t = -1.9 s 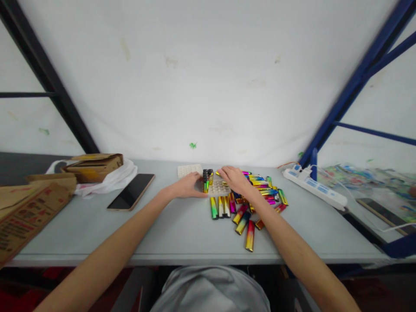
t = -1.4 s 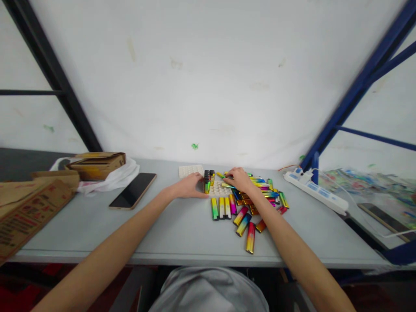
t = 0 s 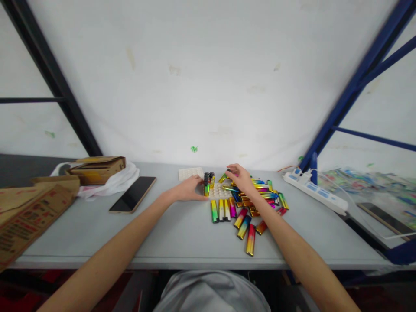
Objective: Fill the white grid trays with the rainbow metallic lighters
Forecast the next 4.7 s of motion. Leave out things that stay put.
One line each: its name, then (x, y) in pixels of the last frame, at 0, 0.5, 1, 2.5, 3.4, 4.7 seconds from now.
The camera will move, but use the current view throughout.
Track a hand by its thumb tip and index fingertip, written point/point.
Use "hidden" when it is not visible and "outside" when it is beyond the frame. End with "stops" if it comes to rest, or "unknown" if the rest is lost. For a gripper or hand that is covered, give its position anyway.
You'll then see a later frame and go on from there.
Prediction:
green and gold metallic lighter: (224, 177) (225, 180) (227, 176) (214, 181) stops
right hand: (226, 172)/(226, 169) (224, 170)/(221, 172) (220, 174)/(228, 183) (214, 183)/(217, 183) (236, 175)/(233, 172) (221, 170)/(225, 180)

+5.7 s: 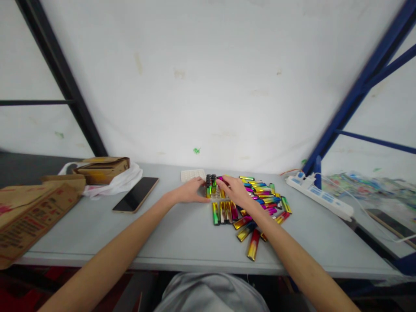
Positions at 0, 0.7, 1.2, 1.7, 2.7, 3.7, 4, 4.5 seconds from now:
pink and gold metallic lighter: (221, 181) (216, 186) (215, 187) (215, 187) (215, 187) (215, 187) (215, 187) hidden
blue and gold metallic lighter: hidden hidden (246, 181) (244, 172) (230, 183) (228, 180) (221, 186) (215, 188)
right hand: (217, 181)/(222, 189) (215, 191)/(219, 191) (241, 184)/(241, 185) (240, 172)/(241, 170) (228, 175)/(230, 188) (227, 172)/(221, 182) (217, 185)/(221, 189) (213, 190)/(217, 191)

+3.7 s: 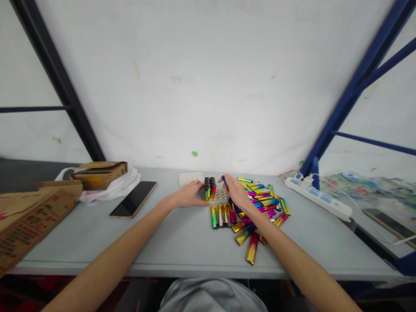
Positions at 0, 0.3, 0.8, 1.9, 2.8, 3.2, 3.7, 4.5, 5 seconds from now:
blue and gold metallic lighter: (226, 183) (219, 190) (213, 191) (212, 195) stops
gold metallic lighter: (226, 215) (226, 215) (226, 215) (226, 213) (236, 183) (232, 182) (227, 184) (225, 185) (218, 186)
right hand: (225, 175)/(220, 185) (215, 189)/(219, 192) (211, 193)/(216, 195) (224, 232)/(220, 207) (238, 166)/(235, 183) (231, 171)/(227, 184) (224, 176)/(221, 185) (225, 176)/(220, 183) (218, 184)/(218, 181)

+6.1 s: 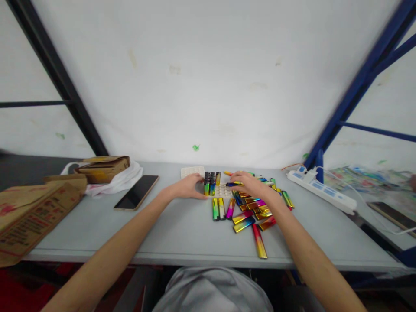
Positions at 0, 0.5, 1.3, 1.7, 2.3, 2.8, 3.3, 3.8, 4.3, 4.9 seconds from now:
blue and gold metallic lighter: (233, 184) (231, 172) (227, 177) (221, 181) (221, 179) (220, 181) (217, 179) stops
blue and gold metallic lighter: hidden hidden hidden hidden hidden hidden hidden (236, 186) (235, 174) (230, 174)
right hand: (231, 188)/(229, 186) (225, 171)/(227, 180) (221, 175)/(225, 183) (219, 178)/(224, 184) (220, 181)/(223, 184) (219, 182)/(221, 184) (228, 181)/(231, 183) (234, 197)/(235, 192) (233, 175)/(228, 172) (228, 175)/(226, 173)

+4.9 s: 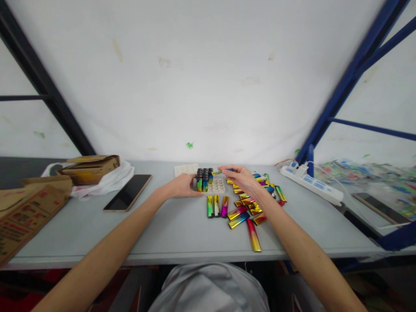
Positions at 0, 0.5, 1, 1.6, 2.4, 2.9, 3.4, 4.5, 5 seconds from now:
blue and gold metallic lighter: (225, 171) (227, 171) (225, 176) (222, 174) (215, 178) (211, 179) stops
green and gold metallic lighter: hidden hidden (240, 170) (240, 170) (240, 170) (240, 170) (241, 170) (228, 169) (226, 172)
right hand: (222, 173)/(221, 170) (223, 168)/(221, 173) (216, 173)/(225, 183) (216, 173)/(218, 179) (212, 177)/(216, 182) (210, 182)/(214, 183) (242, 173)/(239, 171) (221, 166)/(225, 177) (219, 169)/(223, 178)

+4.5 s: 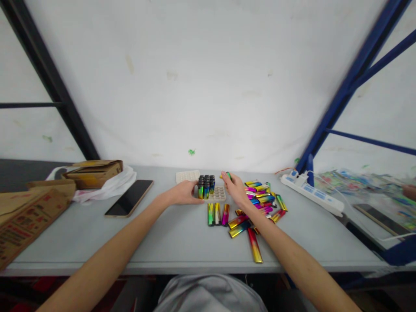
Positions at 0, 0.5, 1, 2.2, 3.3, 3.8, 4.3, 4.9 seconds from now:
green and gold metallic lighter: (229, 177) (228, 179) (228, 182) (213, 187) stops
right hand: (222, 174)/(227, 184) (221, 176)/(224, 186) (222, 179)/(227, 188) (212, 191)/(217, 193) (231, 175)/(232, 172) (231, 170)/(227, 170) (221, 175)/(219, 182) (220, 179)/(229, 190)

